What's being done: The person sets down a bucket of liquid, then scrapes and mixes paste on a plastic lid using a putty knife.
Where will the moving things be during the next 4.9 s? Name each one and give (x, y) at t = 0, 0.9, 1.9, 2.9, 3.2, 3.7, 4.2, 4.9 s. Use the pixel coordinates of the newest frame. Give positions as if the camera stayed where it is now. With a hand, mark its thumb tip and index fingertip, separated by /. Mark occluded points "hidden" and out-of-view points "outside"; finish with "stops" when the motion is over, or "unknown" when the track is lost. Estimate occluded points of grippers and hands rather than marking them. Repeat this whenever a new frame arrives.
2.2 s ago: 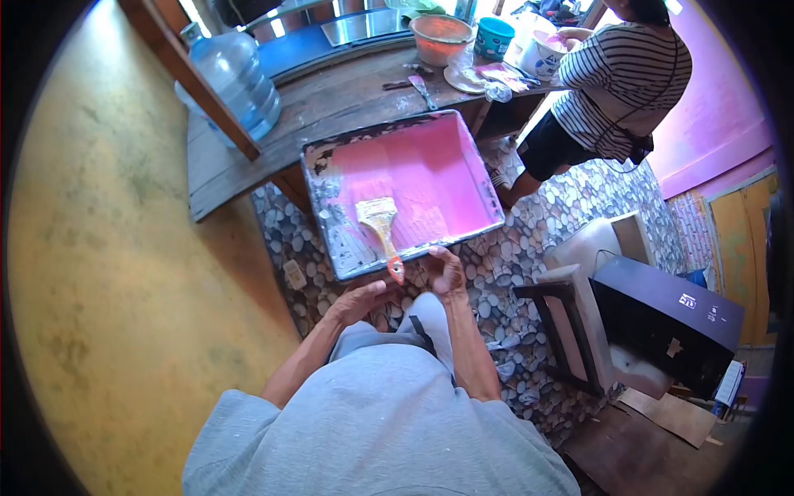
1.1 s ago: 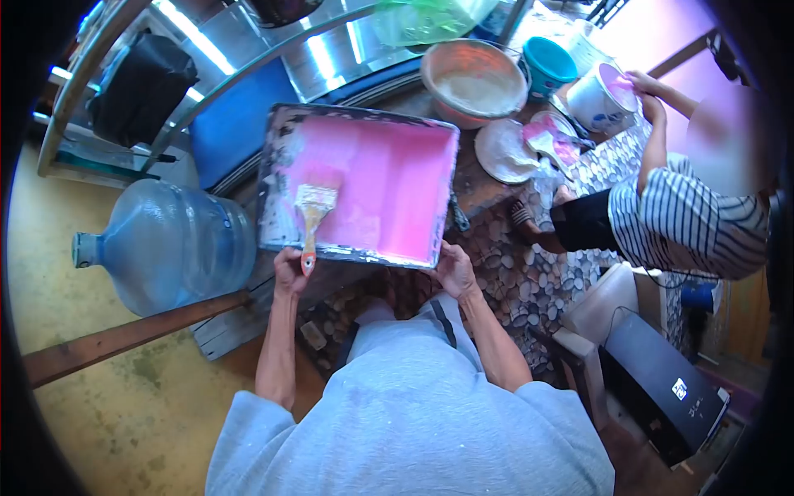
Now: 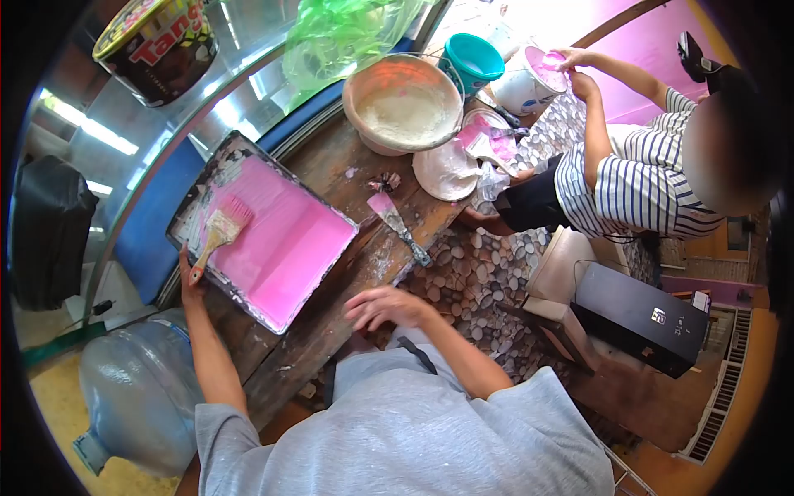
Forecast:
teal plastic bucket: (471, 64) (474, 63) (508, 72) (429, 244) (387, 271) (364, 273) (361, 282) (360, 278)
thin stirring stick: hidden hidden (533, 87) (533, 87) (533, 87) (533, 87) (359, 182) (377, 185)
left hand: (184, 249)/(202, 241) (266, 372)/(273, 368) (348, 360)/(353, 362) (324, 383)/(329, 385) (325, 391)/(330, 391) (330, 393)/(336, 398) (296, 217)/(282, 203) (309, 207)/(312, 198)
right hand: (368, 307)/(351, 307) (492, 74)/(478, 82) (532, 88)/(524, 88) (482, 251)/(472, 250) (434, 267)/(429, 270) (406, 266)/(404, 268) (401, 275)/(400, 275) (388, 266)/(393, 264)

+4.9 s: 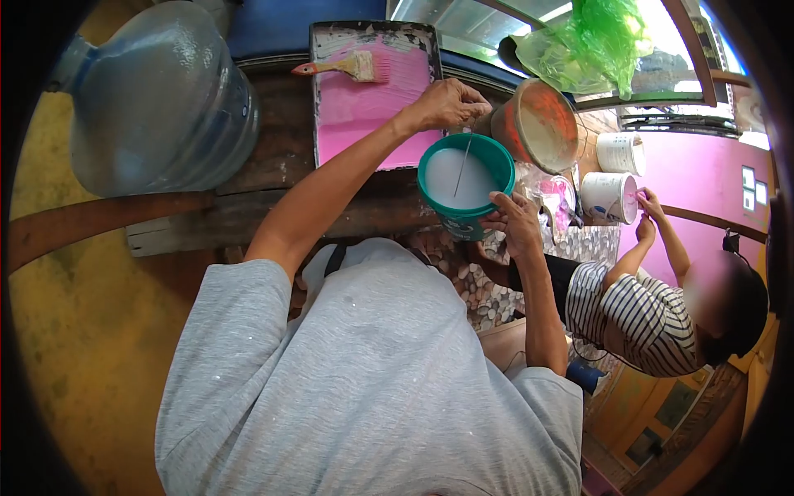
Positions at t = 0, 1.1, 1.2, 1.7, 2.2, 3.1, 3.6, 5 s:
teal plastic bucket: (466, 184) (466, 176) (469, 176) (513, 208) (583, 235) (589, 157) (587, 154) (583, 160)
thin stirring stick: (465, 159) (471, 161) (473, 161) (608, 147) (608, 147) (608, 147) (608, 147) hidden
left hand: (488, 111)/(485, 110) (483, 104)/(478, 102) (493, 104)/(486, 103) (531, 121)/(520, 96) (389, 213)/(379, 226) (319, 328)/(317, 332) (372, 274)/(372, 276) (473, 213)/(462, 208)
right hand: (494, 194)/(491, 198) (492, 178)/(492, 184) (498, 185)/(497, 188) (543, 246)/(537, 241) (597, 268)/(594, 266) (598, 175)/(595, 175) (599, 174)/(595, 172) (525, 208)/(528, 207)

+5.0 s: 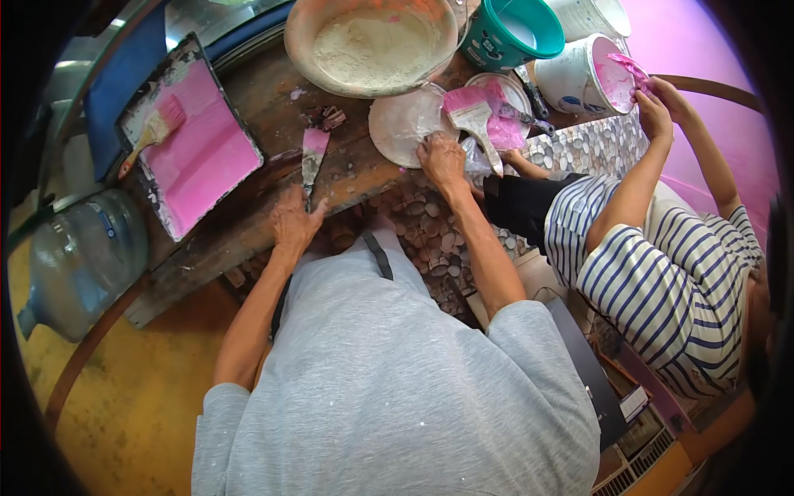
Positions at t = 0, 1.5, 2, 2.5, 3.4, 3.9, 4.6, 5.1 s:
round white plastic lid: (408, 124) (415, 130) (388, 146) (390, 153) (377, 162) (377, 166) (371, 161) (375, 166)
black-handled putty knife with white paste: (532, 93) (532, 93) (531, 91) (537, 93) (399, 228) (389, 199) (376, 244) (358, 218)
clear plastic bag: (428, 119) (491, 81) stops
left hand: (321, 200)/(306, 200) (385, 152)/(386, 148) (358, 176)/(359, 169) (368, 191)/(367, 177) (358, 192)/(357, 181) (357, 191)/(359, 176) (349, 203)/(340, 170) (346, 197)/(341, 165)
right hand: (420, 147)/(429, 142) (495, 163)/(506, 153) (537, 108)/(542, 101) (535, 111)/(545, 110) (400, 266)/(410, 242) (380, 226)/(393, 204) (382, 276)/(386, 251) (366, 254)/(367, 230)

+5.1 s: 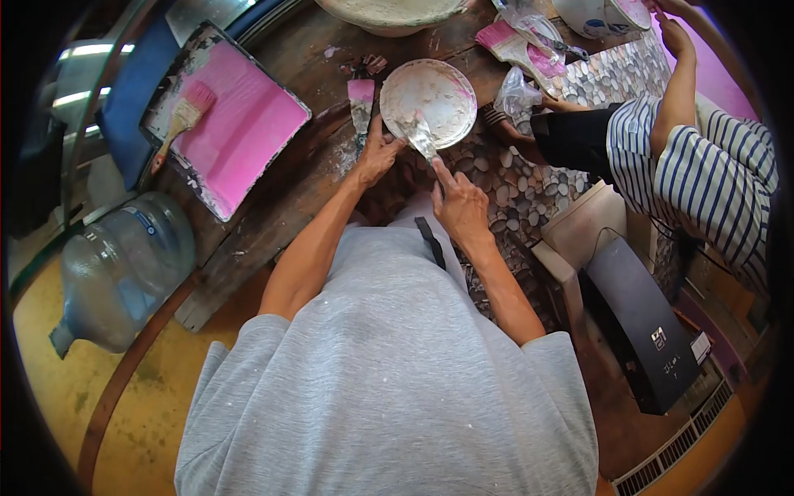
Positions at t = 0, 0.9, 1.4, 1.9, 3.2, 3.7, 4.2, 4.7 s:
round white plastic lid: (428, 104) (434, 107) (444, 112) (444, 111) (439, 103) stops
black-handled putty knife with white paste: (427, 146) (431, 157) (437, 152) (434, 122) (451, 155) (457, 143) (458, 125) (444, 120)
left hand: (405, 138)/(392, 109) (406, 138)/(401, 116) (411, 135)/(409, 121) stops
right hand: (439, 187)/(437, 161) (440, 198)/(439, 173) (437, 194)/(446, 169) (429, 164)/(439, 140) (439, 188)/(453, 170) (446, 173)/(460, 155) (459, 162)/(468, 142) (444, 161)/(452, 135)

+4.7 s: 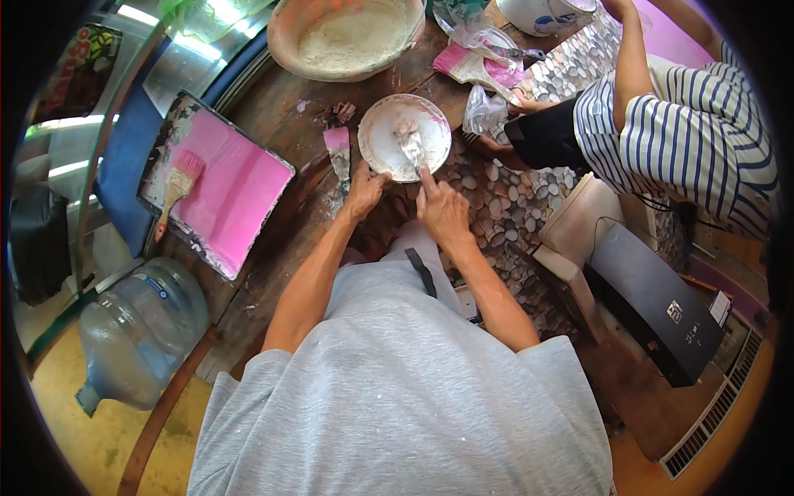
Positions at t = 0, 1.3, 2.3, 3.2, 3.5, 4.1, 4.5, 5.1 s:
round white plastic lid: (404, 138) (406, 136) (391, 167) (332, 233) (316, 239) (302, 235) stops
black-handled putty knife with white paste: (414, 154) (397, 148) (439, 144) (396, 164) (406, 169) (433, 182) (492, 166) (526, 174)
left hand: (389, 172)/(382, 163) (389, 173)/(384, 159) (365, 201)/(364, 182) (314, 274)/(312, 255) (300, 278)/(299, 261) (280, 280)/(271, 273) (393, 173)/(387, 169) (474, 33)/(455, 35)
right hand: (423, 192)/(425, 166) (395, 183)/(405, 156) (445, 180)/(448, 171) (416, 197)/(415, 188) (423, 204)/(421, 197) (442, 220)/(440, 214) (497, 205)/(494, 200) (533, 206)/(528, 204)

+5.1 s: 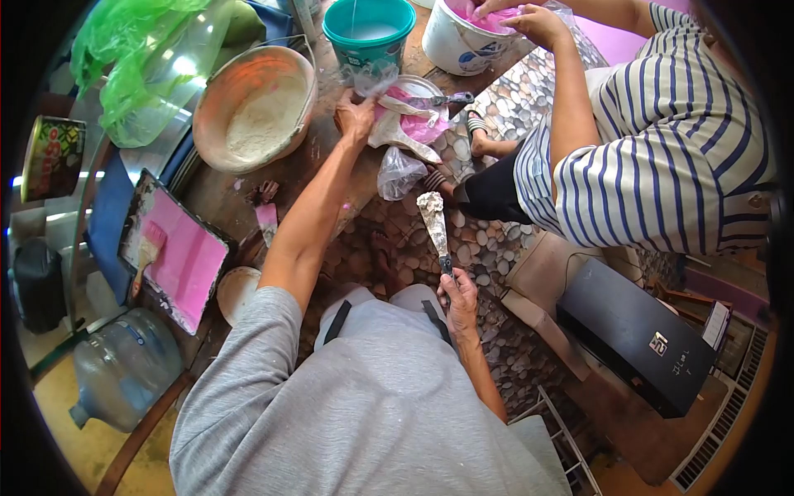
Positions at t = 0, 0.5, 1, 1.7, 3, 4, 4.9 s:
black-handled putty knife with white paste: (439, 239) (448, 182) (408, 122) (409, 119) (430, 152) (273, 313) (263, 333)
clear plastic bag: (368, 82) (377, 96) (374, 95) (384, 96) (387, 88) (342, 108) (342, 108)
left hand: (379, 92)/(364, 96) (380, 117)/(378, 112) (376, 123)/(375, 120) (390, 99)/(385, 92) (364, 95)/(370, 90) (275, 340)/(279, 335) (268, 333)/(270, 332)
right hand: (445, 275)/(444, 271) (457, 221)/(452, 218) (425, 149)/(432, 137) (425, 137)/(430, 124) (446, 167)/(432, 170) (301, 316)/(283, 305) (290, 339)/(272, 334)

